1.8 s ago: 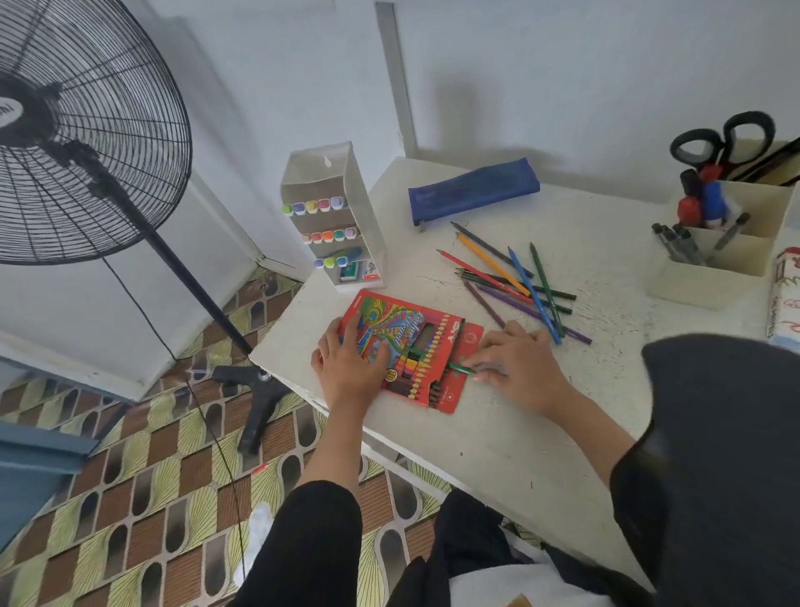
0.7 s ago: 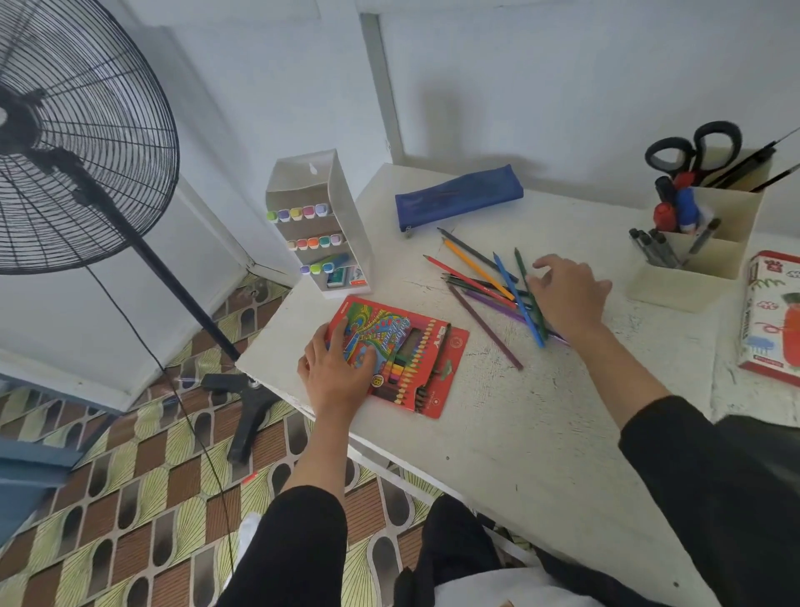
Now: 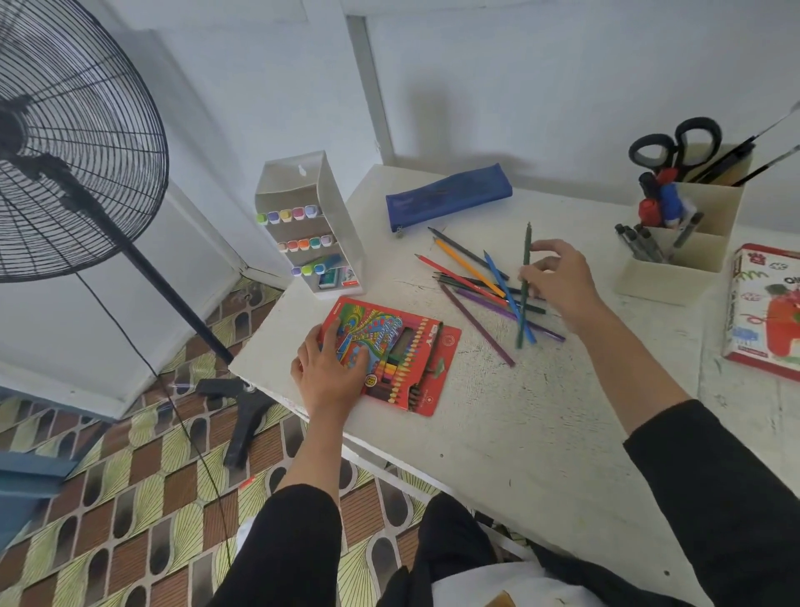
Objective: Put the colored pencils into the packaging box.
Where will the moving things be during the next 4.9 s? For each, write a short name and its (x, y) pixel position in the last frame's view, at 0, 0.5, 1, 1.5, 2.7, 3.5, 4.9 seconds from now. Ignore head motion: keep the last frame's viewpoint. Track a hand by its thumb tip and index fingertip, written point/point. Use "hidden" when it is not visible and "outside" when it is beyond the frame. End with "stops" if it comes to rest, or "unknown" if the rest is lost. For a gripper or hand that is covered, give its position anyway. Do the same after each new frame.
dark green pencil: (524, 285) (484, 317) (442, 343) (429, 350) hidden hidden hidden
maroon pencil: (478, 325) (478, 325) (478, 325) (478, 325) (478, 325) (501, 345) (453, 358)
left hand: (362, 346)/(334, 321) (361, 346)/(334, 321) (351, 342)/(322, 321) (352, 339)/(323, 320) (350, 344)/(356, 331) (357, 354)/(377, 326) (354, 342)/(357, 316)
right hand: (519, 272)/(528, 250) (516, 287)/(498, 301) (458, 348)/(457, 339) (451, 350)/(431, 340) (456, 336)/(446, 334) (488, 329)/(505, 295) (439, 362)/(434, 350)

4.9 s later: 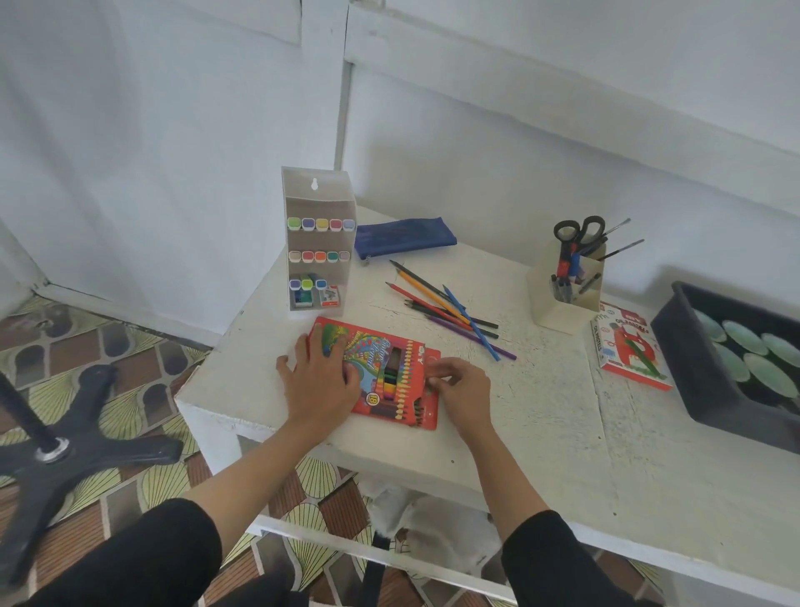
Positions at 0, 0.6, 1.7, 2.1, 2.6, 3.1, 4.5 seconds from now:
blue pencil: (471, 323) (471, 323) (486, 318) (490, 372) (480, 373) (438, 376) hidden
left hand: (350, 361)/(340, 337) (351, 363)/(342, 338) (351, 361)/(339, 337) (348, 361)/(339, 336) (355, 363)/(346, 338) (357, 364)/(349, 339) (360, 381)/(359, 350)
right hand: (430, 379)/(427, 368) (448, 361)/(445, 353) (489, 297)/(493, 289) (523, 368)/(542, 358) (513, 373)/(528, 371) (446, 374)/(443, 371) (451, 332)/(450, 329)

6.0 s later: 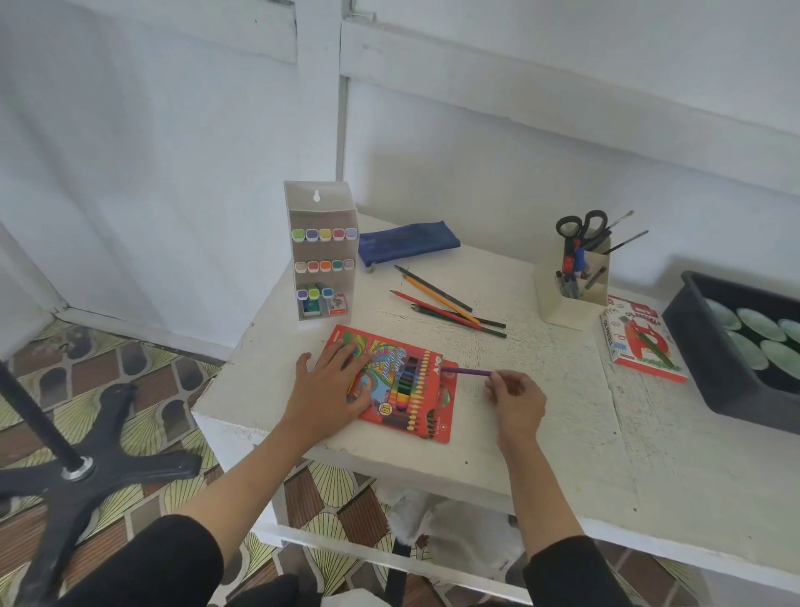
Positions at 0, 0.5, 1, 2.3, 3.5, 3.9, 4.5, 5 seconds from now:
purple pencil: (468, 372) (444, 376) hidden hidden hidden hidden hidden hidden
dark gray pencil: (434, 288) (434, 288) (434, 288) (495, 326) (472, 387) (452, 386) (449, 389) hidden
left hand: (370, 383)/(367, 351) (370, 383)/(367, 355) (362, 376)/(360, 354) (363, 378)/(360, 353) (366, 386)/(371, 362) (366, 386)/(373, 360) (365, 383)/(371, 363) (356, 374)/(359, 359)
right hand: (498, 376)/(499, 373) (440, 374)/(446, 364) (480, 317)/(475, 317) (485, 329)/(483, 329) (483, 391)/(485, 390) (449, 387)/(455, 378) (447, 392)/(443, 389) (447, 338)/(442, 334)

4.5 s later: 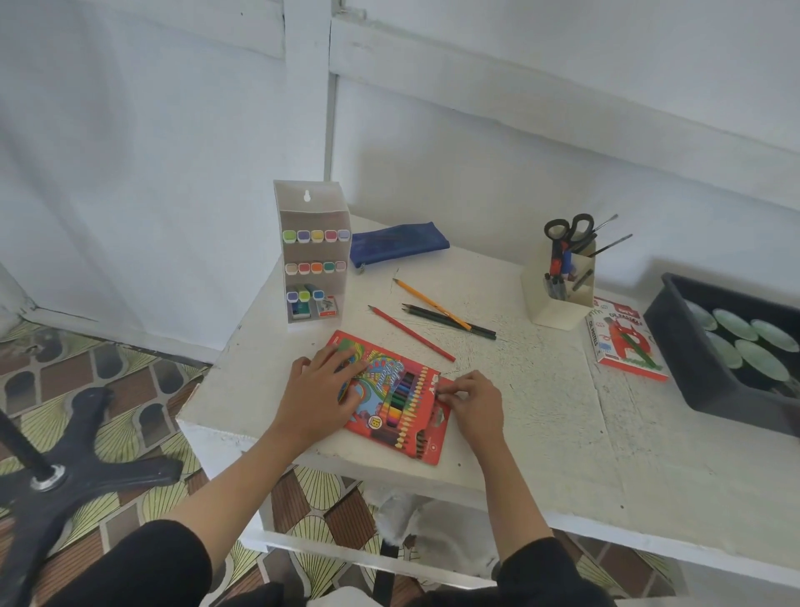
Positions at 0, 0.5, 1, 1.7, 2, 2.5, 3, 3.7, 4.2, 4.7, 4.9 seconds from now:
red colored pencil box: (384, 397) (377, 386) stops
red pencil: (412, 334) (412, 334) (404, 326) (496, 349) (483, 361) (455, 360) (431, 364) hidden hidden hidden hidden
yellow-orange pencil: (432, 304) (432, 304) (432, 304) (432, 304) (432, 304) (432, 304) (432, 304) (432, 302) (479, 313) (479, 357) (475, 361)
right hand: (439, 394)/(435, 391) (439, 340)/(434, 336) (405, 324)/(406, 325) (518, 331)/(539, 320) (503, 353)/(534, 346) (473, 364)/(475, 360) (428, 369)/(427, 364) (442, 303)/(441, 303) (468, 318)/(482, 301) (490, 354)/(510, 347) (491, 359)/(516, 355)

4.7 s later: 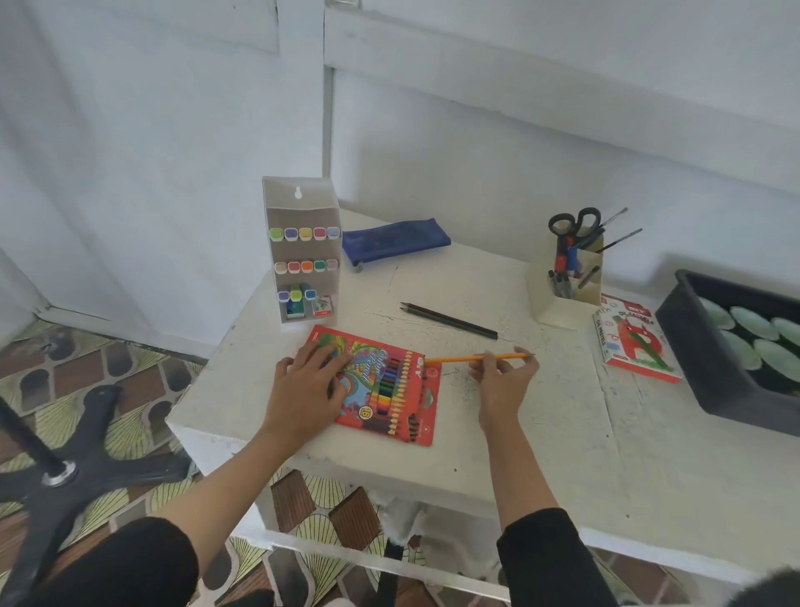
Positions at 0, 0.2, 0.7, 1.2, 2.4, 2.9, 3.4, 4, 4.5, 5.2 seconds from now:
yellow-orange pencil: (478, 358) (473, 361) (438, 372) (435, 375) hidden hidden hidden hidden hidden hidden
dark olive pencil: (449, 323) (449, 323) (449, 323) (449, 323) (455, 323) (508, 369) (486, 381) (480, 376) hidden hidden
right hand: (490, 355)/(511, 347) (490, 360)/(517, 355) (441, 370)/(441, 369) (436, 377)/(441, 366) (459, 326)/(459, 325) (531, 355)/(526, 355) (506, 377)/(528, 377) (502, 378)/(514, 378) (458, 396)/(453, 370) (456, 324)/(448, 304)

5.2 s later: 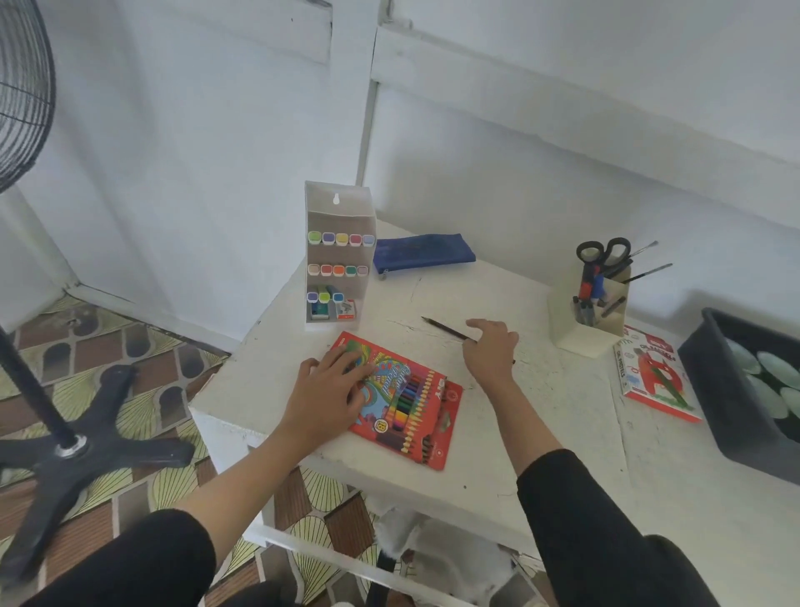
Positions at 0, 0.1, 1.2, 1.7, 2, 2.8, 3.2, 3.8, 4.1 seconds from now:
dark brown pencil: (468, 339) (468, 339) (503, 413) (494, 415) (495, 415) (468, 407) (451, 401) hidden hidden
left hand: (361, 388)/(366, 372) (360, 388)/(366, 373) (360, 386)/(365, 371) (362, 386)/(366, 367) (361, 386)/(366, 367) (363, 385)/(366, 367) (362, 386)/(367, 367) (373, 394)/(384, 359) (394, 399)/(390, 369)
right hand: (476, 341)/(469, 319) (475, 339)/(470, 315) (506, 417)/(546, 414) (512, 414)/(516, 411) (518, 416)/(517, 415) (483, 415)/(486, 410) (449, 400)/(450, 402) (414, 391)/(456, 365) (455, 395)/(485, 369)

